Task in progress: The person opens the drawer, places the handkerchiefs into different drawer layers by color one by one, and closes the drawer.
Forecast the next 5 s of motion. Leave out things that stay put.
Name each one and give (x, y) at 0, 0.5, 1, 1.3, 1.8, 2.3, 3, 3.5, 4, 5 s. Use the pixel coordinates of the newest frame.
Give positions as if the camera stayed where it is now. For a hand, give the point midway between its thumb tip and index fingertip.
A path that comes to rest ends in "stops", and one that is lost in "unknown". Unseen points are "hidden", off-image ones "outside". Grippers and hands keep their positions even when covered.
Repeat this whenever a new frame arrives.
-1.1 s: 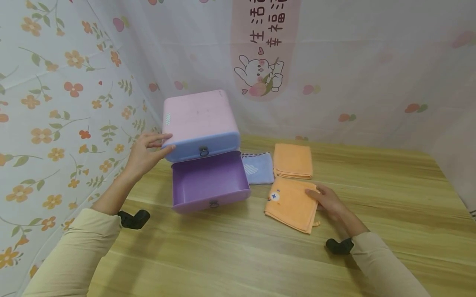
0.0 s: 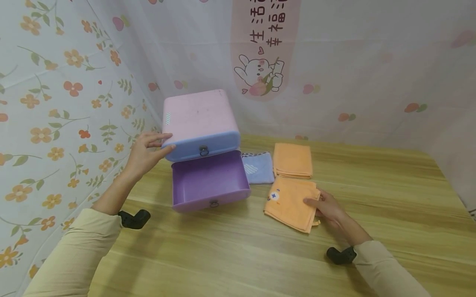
orange handkerchief with bear face: (292, 204) (294, 200) (296, 198) (298, 195) (299, 188) (292, 181) (274, 169) (253, 165) (235, 173) (221, 176)
right hand: (309, 195) (307, 192) (308, 190) (308, 188) (310, 180) (305, 170) (286, 161) (264, 154) (247, 163) (228, 164)

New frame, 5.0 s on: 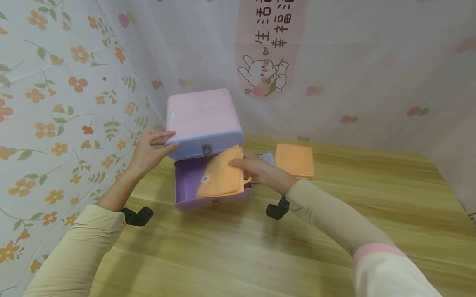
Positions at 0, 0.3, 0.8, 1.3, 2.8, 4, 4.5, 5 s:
orange handkerchief with bear face: (223, 175) (219, 176) (208, 177) (206, 177) (216, 175) stops
right hand: (231, 163) (225, 165) (214, 167) (213, 168) (232, 154) (260, 141) (301, 141) (316, 153)

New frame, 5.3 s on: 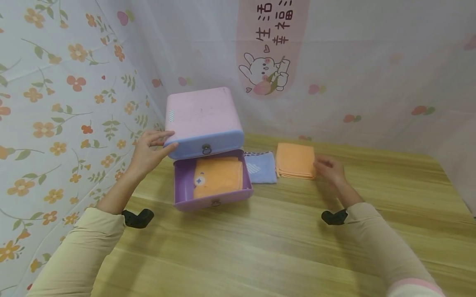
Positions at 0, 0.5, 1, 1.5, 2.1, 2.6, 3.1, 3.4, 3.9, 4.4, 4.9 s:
plain orange handkerchief: (296, 160) (296, 160) (296, 160) (299, 163) (303, 174) (303, 185) (303, 193) (300, 199) stops
right hand: (319, 160) (318, 166) (316, 167) (320, 171) (325, 182) (325, 194) (325, 202) (322, 207) (320, 212) (324, 205) (321, 199)

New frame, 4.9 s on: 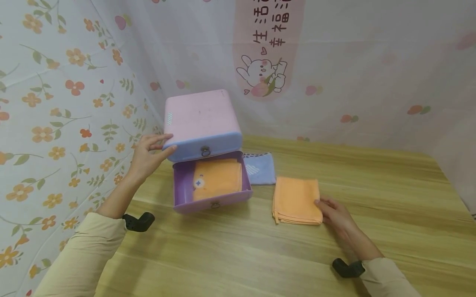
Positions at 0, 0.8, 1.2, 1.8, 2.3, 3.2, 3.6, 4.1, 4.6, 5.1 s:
plain orange handkerchief: (297, 200) (296, 200) (296, 201) (298, 200) (300, 193) (296, 171) (292, 167) (280, 162) (262, 164) (243, 172)
right hand: (320, 199) (317, 199) (314, 200) (314, 196) (316, 188) (312, 165) (309, 159) (296, 152) (277, 154) (257, 161)

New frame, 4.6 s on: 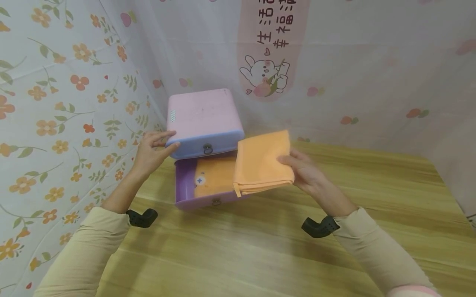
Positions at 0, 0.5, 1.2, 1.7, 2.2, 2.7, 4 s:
plain orange handkerchief: (264, 163) (245, 170) (224, 173) (213, 175) (214, 176) (213, 175) (216, 172)
right hand: (279, 153) (259, 160) (235, 163) (227, 167) (230, 173) (228, 166) (238, 160)

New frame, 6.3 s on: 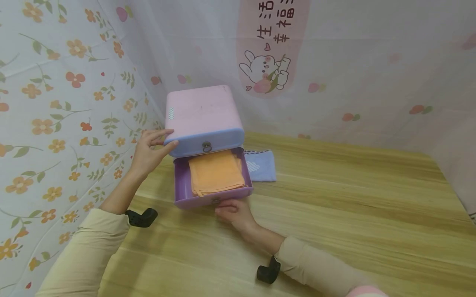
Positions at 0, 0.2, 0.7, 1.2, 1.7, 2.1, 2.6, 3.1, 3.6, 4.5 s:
purple plastic drawer: (213, 181) (213, 181) (213, 181) (210, 176) (210, 169) (209, 166) (208, 163) stops
right hand: (220, 210) (218, 209) (219, 206) (215, 194) (214, 178) (212, 170) (211, 165) (210, 163) (211, 163) (219, 167)

